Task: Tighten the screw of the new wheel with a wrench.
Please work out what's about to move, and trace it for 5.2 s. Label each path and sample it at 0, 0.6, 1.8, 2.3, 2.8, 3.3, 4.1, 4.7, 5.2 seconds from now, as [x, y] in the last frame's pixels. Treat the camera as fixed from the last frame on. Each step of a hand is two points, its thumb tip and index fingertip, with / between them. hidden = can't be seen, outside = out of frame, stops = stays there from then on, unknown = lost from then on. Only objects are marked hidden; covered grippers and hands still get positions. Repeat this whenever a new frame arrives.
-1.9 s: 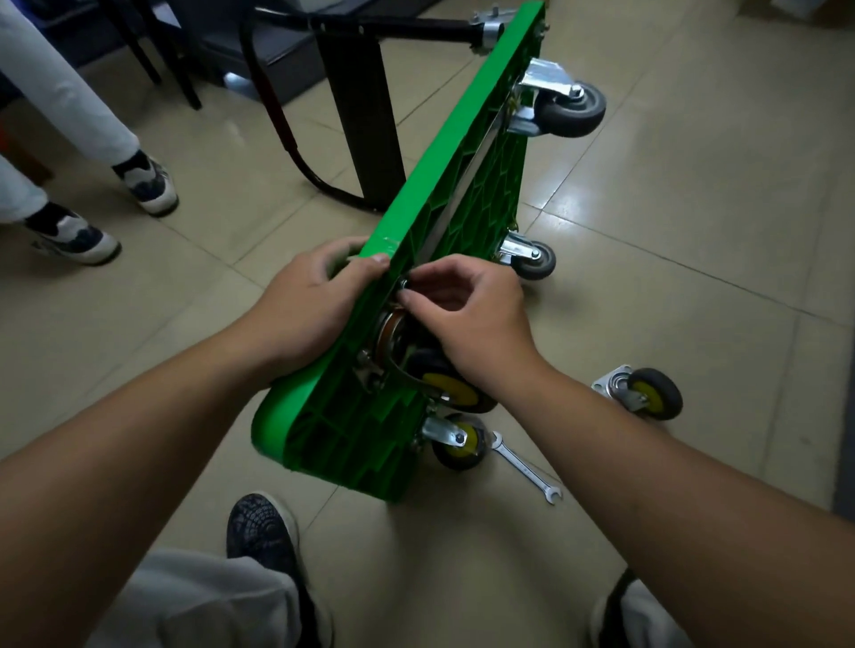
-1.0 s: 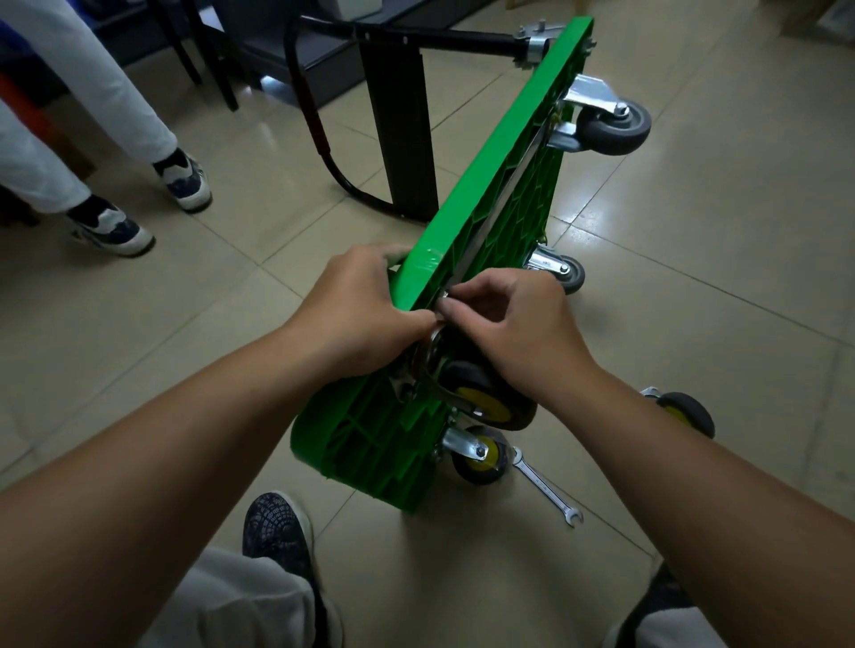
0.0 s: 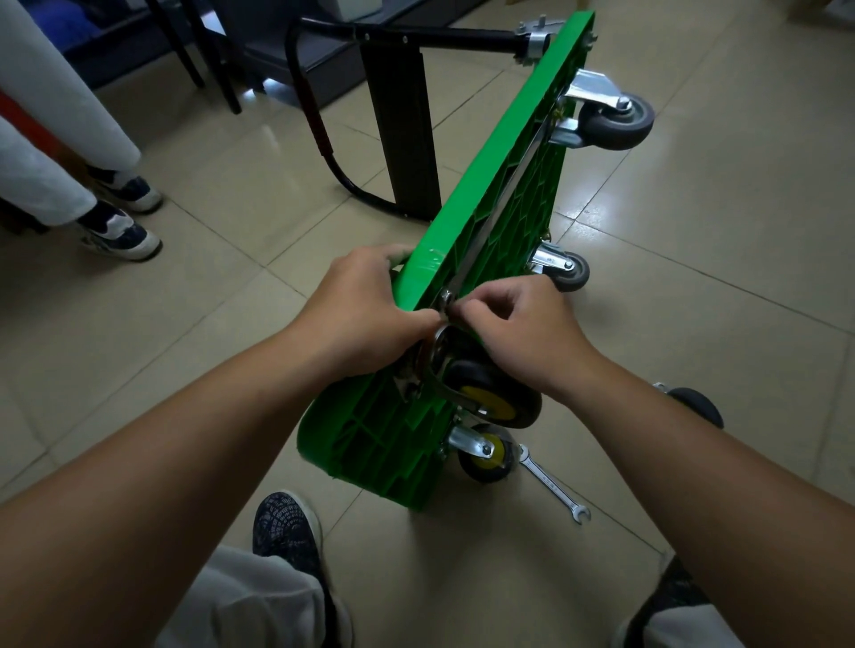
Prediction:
silver open-end wrench: [552, 485] [552, 485] [552, 485] [552, 485] [544, 469] [546, 485] [376, 262] [305, 251] [324, 333]
green platform cart: [472, 257] [471, 257] [470, 257] [464, 258] [444, 254] [448, 254] [420, 263] [413, 274] [400, 274]
small metal nut: [448, 298] [443, 297] [442, 296] [349, 278] [349, 278] [349, 278] [349, 278] [327, 296] [328, 295]
left hand: [435, 311]/[435, 250] [438, 311]/[434, 252] [440, 309]/[433, 250] [424, 308]/[422, 233] [379, 279]/[375, 217] [380, 272]/[367, 218] [293, 298]/[301, 230] [287, 293]/[300, 217] [287, 290]/[299, 219]
right hand: [465, 301]/[450, 304] [444, 302]/[451, 306] [442, 304]/[453, 293] [538, 293]/[531, 307] [534, 487]/[544, 471] [551, 490]/[548, 490] [430, 273]/[438, 269] [363, 256]/[381, 253] [346, 331]/[361, 358]

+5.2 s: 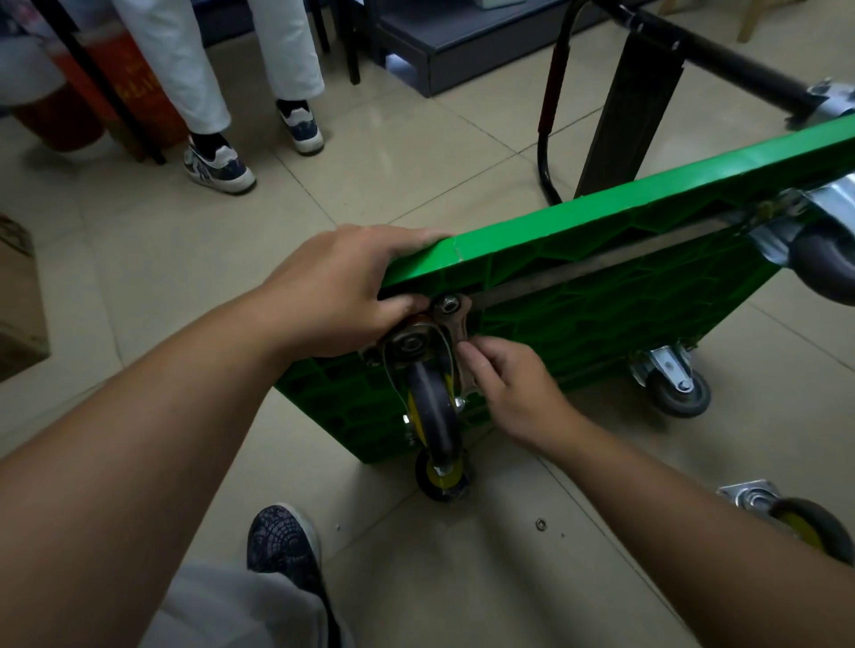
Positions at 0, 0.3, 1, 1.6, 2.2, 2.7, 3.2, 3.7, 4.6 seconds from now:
silver open-end wrench: [466, 361] [513, 383] [491, 263] [495, 354] [525, 306] [470, 260] [517, 306] [486, 367] [461, 254]
right hand: [460, 348]/[469, 382] [506, 382]/[510, 401] [494, 251]/[529, 244] [486, 338]/[499, 374] [536, 300]/[561, 301] [477, 237]/[520, 227] [517, 301]/[542, 319] [484, 360]/[489, 396] [469, 238]/[517, 216]

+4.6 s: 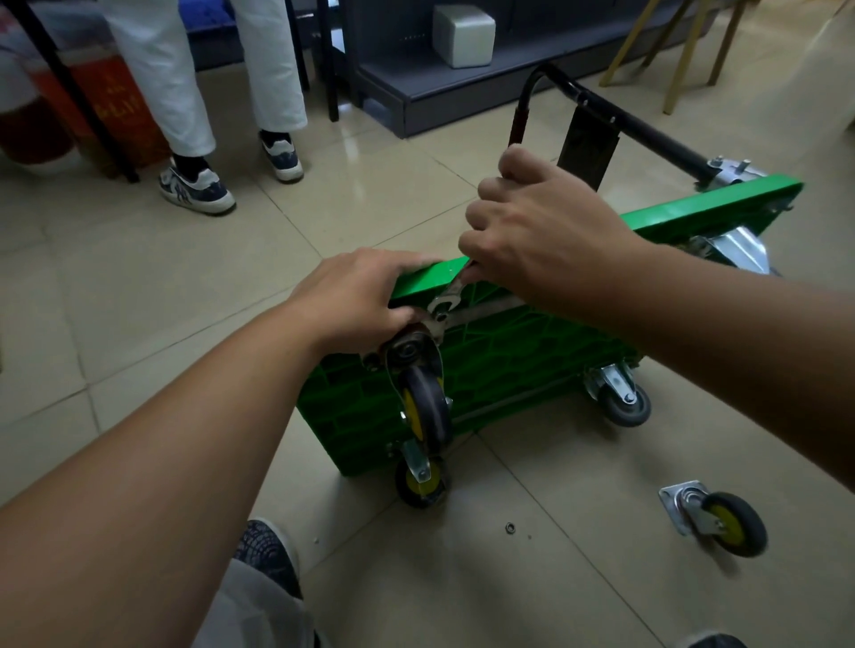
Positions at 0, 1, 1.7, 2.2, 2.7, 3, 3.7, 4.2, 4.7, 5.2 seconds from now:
silver open-end wrench: [473, 270] [459, 372] [467, 266] [498, 285] [468, 357] [477, 375] [477, 269] [503, 316] [469, 368] [484, 273]
right hand: [463, 262]/[500, 247] [450, 360]/[454, 398] [446, 244]/[479, 248] [477, 291]/[512, 277] [454, 345]/[461, 380] [467, 367]/[482, 402] [464, 269]/[488, 236] [479, 321]/[514, 319] [460, 360]/[470, 396] [478, 276]/[502, 239]

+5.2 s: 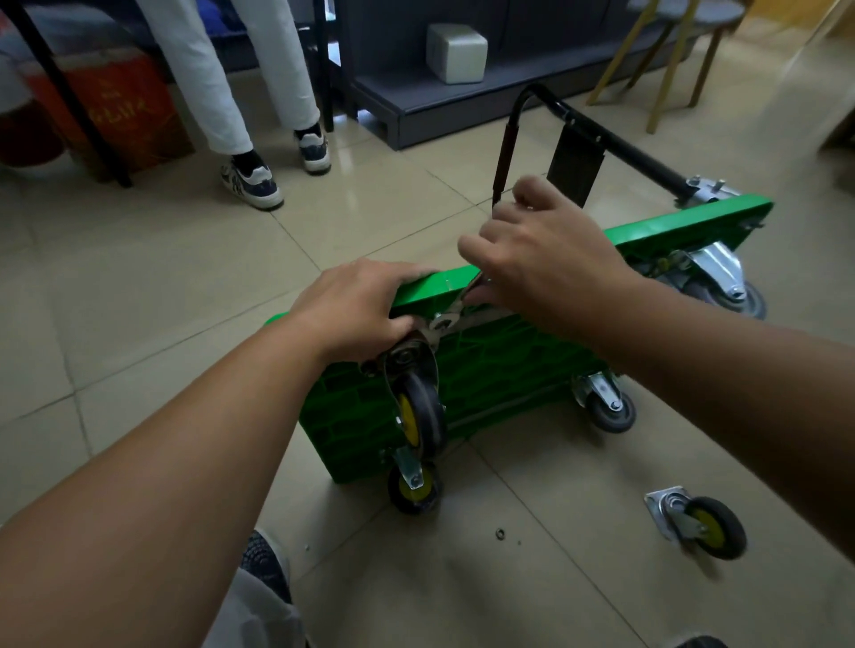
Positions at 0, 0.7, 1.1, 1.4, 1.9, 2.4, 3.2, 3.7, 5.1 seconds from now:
silver open-end wrench: [478, 282] [494, 323] [453, 375] [511, 346] [487, 283] [492, 322] [494, 289] [487, 293] [496, 273]
right hand: [473, 285]/[496, 250] [471, 325]/[509, 329] [444, 363]/[458, 396] [491, 353]/[529, 346] [477, 290]/[506, 254] [473, 330]/[508, 331] [481, 304]/[513, 266] [470, 305]/[510, 273] [472, 287]/[508, 244]

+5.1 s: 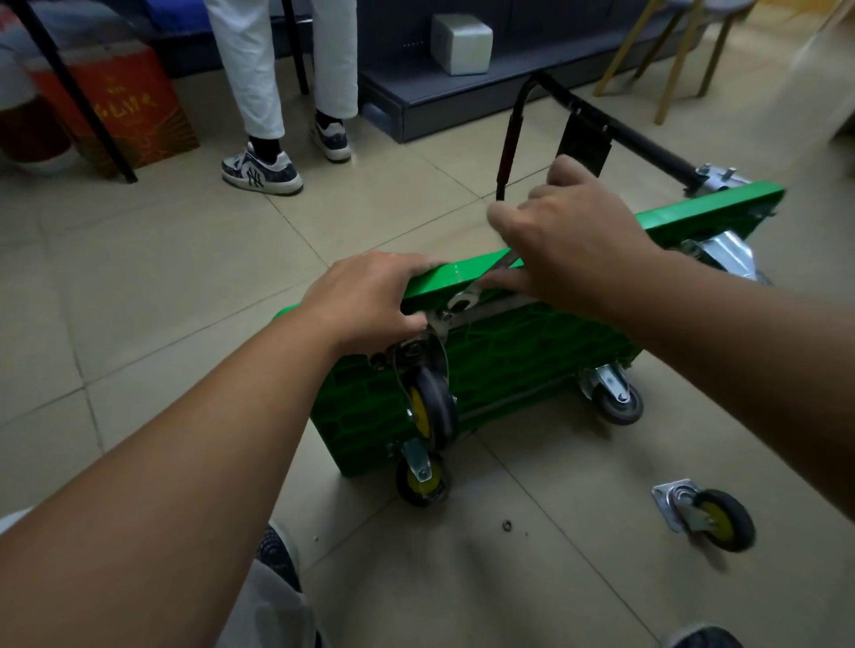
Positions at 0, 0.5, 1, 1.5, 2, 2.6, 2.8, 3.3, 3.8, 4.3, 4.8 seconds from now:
silver open-end wrench: [505, 263] [486, 277] [502, 295] [478, 358] [505, 289] [469, 266] [466, 267] [478, 277] [501, 301] [488, 341] [509, 266]
right hand: [481, 277]/[517, 233] [471, 284]/[503, 242] [479, 303]/[523, 280] [462, 343]/[476, 369] [487, 297]/[534, 262] [461, 276]/[485, 221] [454, 275]/[478, 224] [467, 288]/[494, 244] [483, 302]/[532, 282] [469, 332]/[492, 340] [488, 274]/[532, 238]

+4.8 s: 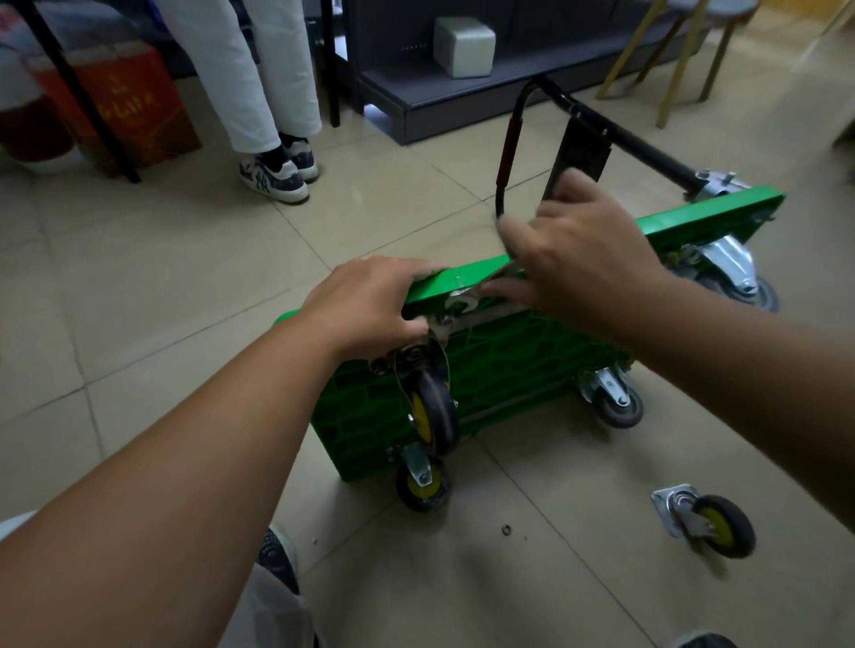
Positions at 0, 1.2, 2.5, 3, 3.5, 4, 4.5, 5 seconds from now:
silver open-end wrench: [510, 271] [467, 276] [500, 313] [535, 313] [475, 283] [473, 283] [566, 352] [530, 482]
left hand: [428, 313]/[457, 257] [426, 314]/[446, 277] [425, 315]/[455, 260] stops
right hand: [489, 279]/[534, 243] [453, 267]/[477, 242] [479, 308]/[524, 307] [518, 310]/[571, 300] [463, 282]/[493, 239] [457, 287]/[481, 250] [548, 347]/[585, 361] [529, 492]/[529, 485]

